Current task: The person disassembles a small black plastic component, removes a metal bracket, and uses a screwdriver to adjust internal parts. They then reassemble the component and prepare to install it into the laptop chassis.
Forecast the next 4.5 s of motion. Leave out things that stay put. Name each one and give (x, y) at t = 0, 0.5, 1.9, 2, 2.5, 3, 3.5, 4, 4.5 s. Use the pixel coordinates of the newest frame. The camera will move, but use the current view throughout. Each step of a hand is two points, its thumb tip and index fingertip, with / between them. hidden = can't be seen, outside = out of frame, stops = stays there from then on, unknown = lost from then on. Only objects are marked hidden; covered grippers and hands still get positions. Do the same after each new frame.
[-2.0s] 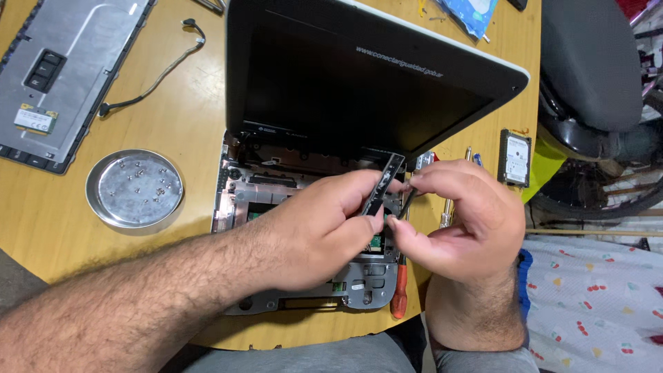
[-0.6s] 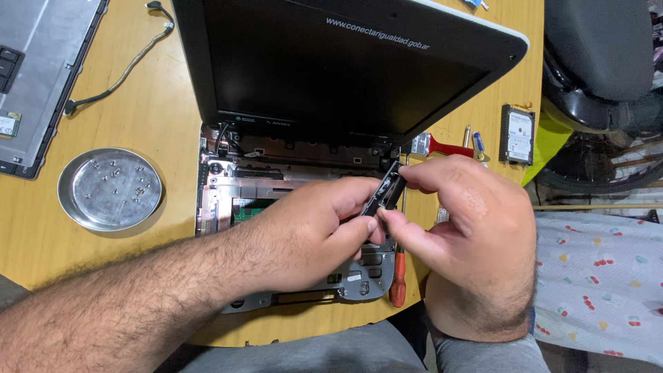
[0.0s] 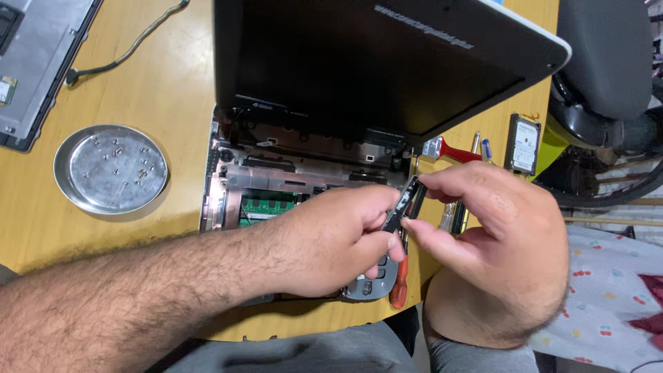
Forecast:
long black plastic housing with wire: (402, 205) (400, 204) (402, 204) (402, 204) (402, 203) (401, 203) (402, 203) (414, 202) (428, 217)
small black plastic cover: (415, 202) (413, 202) (416, 202) (416, 201) (416, 201) (413, 198) (414, 200) (427, 204) (451, 237)
left hand: (386, 234)/(394, 243) (399, 241)/(390, 242) (396, 236)/(388, 239) (397, 237)/(387, 239) (398, 238)/(390, 233) (400, 237)/(388, 233) (400, 238)/(390, 232) (408, 239)/(411, 240) (408, 240)/(428, 249)
right hand: (404, 220)/(427, 189) (400, 225)/(426, 188) (403, 223)/(430, 186) (402, 223)/(429, 187) (403, 225)/(428, 186) (401, 222)/(428, 182) (401, 224)/(425, 181) (418, 221)/(442, 180) (428, 256)/(467, 210)

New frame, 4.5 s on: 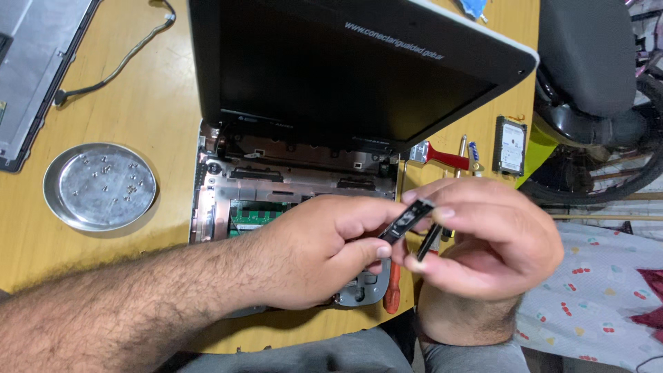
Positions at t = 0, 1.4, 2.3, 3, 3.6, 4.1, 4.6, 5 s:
long black plastic housing with wire: (406, 222) (407, 232) (400, 216) (384, 163) (315, 71) (318, 87) (322, 101) (325, 120)
small black plastic cover: (429, 241) (423, 240) (411, 218) hidden hidden hidden hidden hidden
left hand: (387, 245)/(407, 254) (398, 260)/(397, 260) (388, 250)/(395, 241) (380, 205)/(401, 189) (306, 112)/(332, 94) (309, 121)/(332, 119) (317, 136)/(340, 124) (343, 161)/(346, 147)
right hand: (409, 261)/(441, 214) (403, 255)/(438, 218) (398, 235)/(425, 193) (421, 190)/(433, 178) (351, 204)/(353, 200) (325, 185)/(321, 186) (304, 174)/(312, 170) (375, 175)/(388, 149)

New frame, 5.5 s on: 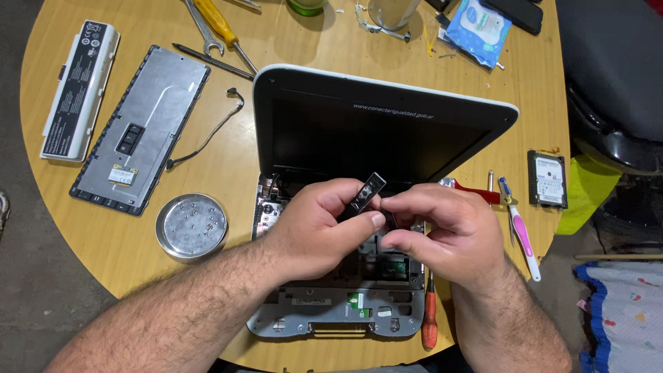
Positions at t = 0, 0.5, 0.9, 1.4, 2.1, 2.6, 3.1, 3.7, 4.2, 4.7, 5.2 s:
long black plastic housing with wire: (363, 197) (372, 207) (371, 199) (360, 193) (345, 182) (336, 178) (344, 185) (337, 182) (360, 180) (387, 224) (387, 227)
small black plastic cover: hidden (396, 247) (398, 237) (399, 225) (395, 230) (390, 231) (388, 241) (384, 238) (422, 236) (411, 225) (414, 231)
left hand: (380, 216)/(379, 218) (385, 235)/(392, 234) (387, 224)/(389, 229) (393, 238)/(382, 219) (385, 221)/(365, 209) (379, 213)/(354, 200) (381, 224)/(358, 209) (375, 221)/(353, 207) (365, 197)/(375, 213) (380, 242)/(376, 265) (371, 254)/(414, 243)
right hand: (381, 246)/(385, 205) (389, 272)/(392, 223) (395, 241)/(410, 206) (390, 238)/(400, 203) (385, 248)/(404, 226) (375, 249)/(388, 231) (377, 253)/(395, 240) (371, 249)/(393, 242) (403, 256)/(450, 246) (394, 238)/(429, 236) (394, 241)/(432, 242)

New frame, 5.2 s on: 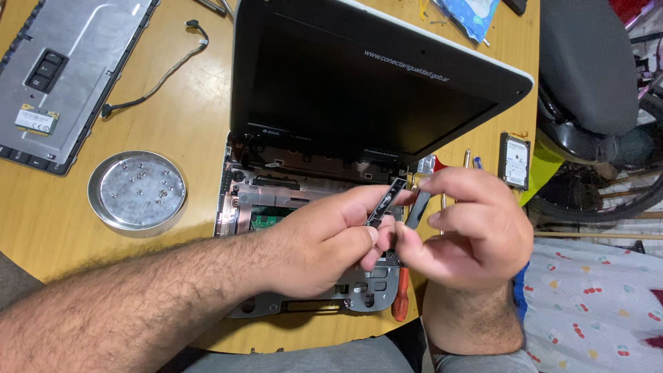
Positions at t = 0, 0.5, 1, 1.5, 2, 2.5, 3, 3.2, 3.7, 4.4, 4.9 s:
small black plastic cover: (417, 209) (409, 206) (404, 210) stops
left hand: (368, 232)/(412, 221) (372, 232)/(406, 232) (373, 234)/(394, 236) (369, 234)/(402, 231) (366, 234)/(404, 231) (367, 237)/(408, 237) (373, 229)/(418, 208) (375, 227)/(422, 194) (384, 233)/(428, 211) (381, 228)/(432, 198) (381, 232)/(418, 231)
right hand: (393, 218)/(437, 222) (389, 218)/(427, 219) (389, 219)/(421, 224) (386, 214)/(420, 220) (385, 220)/(417, 222) (392, 228)/(419, 222) (386, 227)/(417, 222) (379, 233)/(414, 224) (388, 233)/(421, 225) (387, 230)/(401, 222) (405, 229)/(400, 228)

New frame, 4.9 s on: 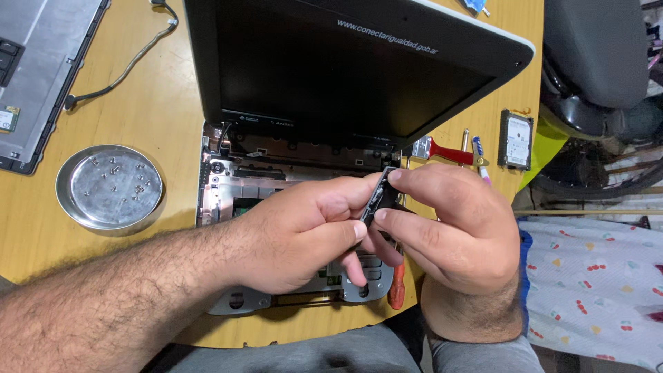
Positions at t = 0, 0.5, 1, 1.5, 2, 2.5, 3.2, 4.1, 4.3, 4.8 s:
left hand: (363, 223)/(405, 220) (364, 224)/(421, 199) (365, 222)/(415, 186) (362, 225)/(413, 181) (369, 227)/(413, 185) (373, 231)/(419, 215) (376, 227)/(422, 210) (377, 223)/(418, 205) (377, 222)/(420, 181) (373, 217)/(408, 170)
right hand: (389, 219)/(385, 217) (388, 224)/(387, 219) (377, 212)/(389, 204) (383, 222)/(398, 186) (385, 209)/(386, 213) (391, 213)/(392, 212) (397, 215)/(387, 218) (396, 221)/(394, 220) (404, 232)/(414, 220) (632, 244)/(638, 247)

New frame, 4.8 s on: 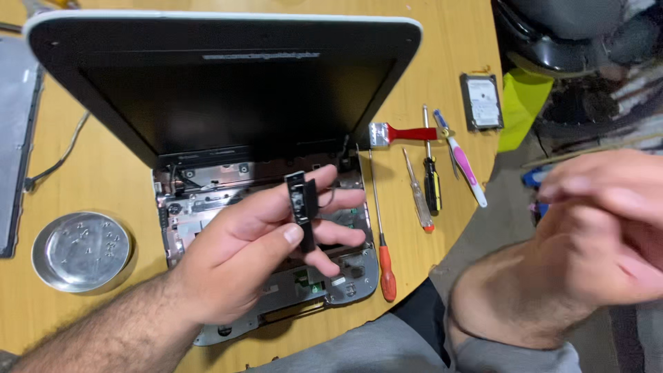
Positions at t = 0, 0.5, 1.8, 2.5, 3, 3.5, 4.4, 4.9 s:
long black plastic housing with wire: (300, 207) (306, 209) (319, 218) (326, 217) (326, 216) (326, 216) (318, 218) (320, 223)
small black plastic cover: (312, 198) (316, 201) (328, 212) (334, 212) (335, 210) (333, 212) stops
clear-handled screwdriver: (417, 194) (416, 183) (296, 255) (262, 279) (264, 280) (244, 285) (293, 285) (306, 279)
left hand: (301, 229)/(332, 173) (307, 230)/(334, 175) (313, 241)/(344, 186) (321, 239)/(354, 189) (319, 238)/(354, 187) (319, 239)/(354, 186) (317, 241)/(351, 193) (315, 246)/(351, 193)
right hand: (580, 190)/(582, 194) (409, 212)/(407, 194) (411, 275)/(422, 253) (382, 277)/(398, 249) (385, 272)/(397, 250) (377, 275)/(388, 255) (372, 307)/(388, 275) (381, 301)/(389, 279)

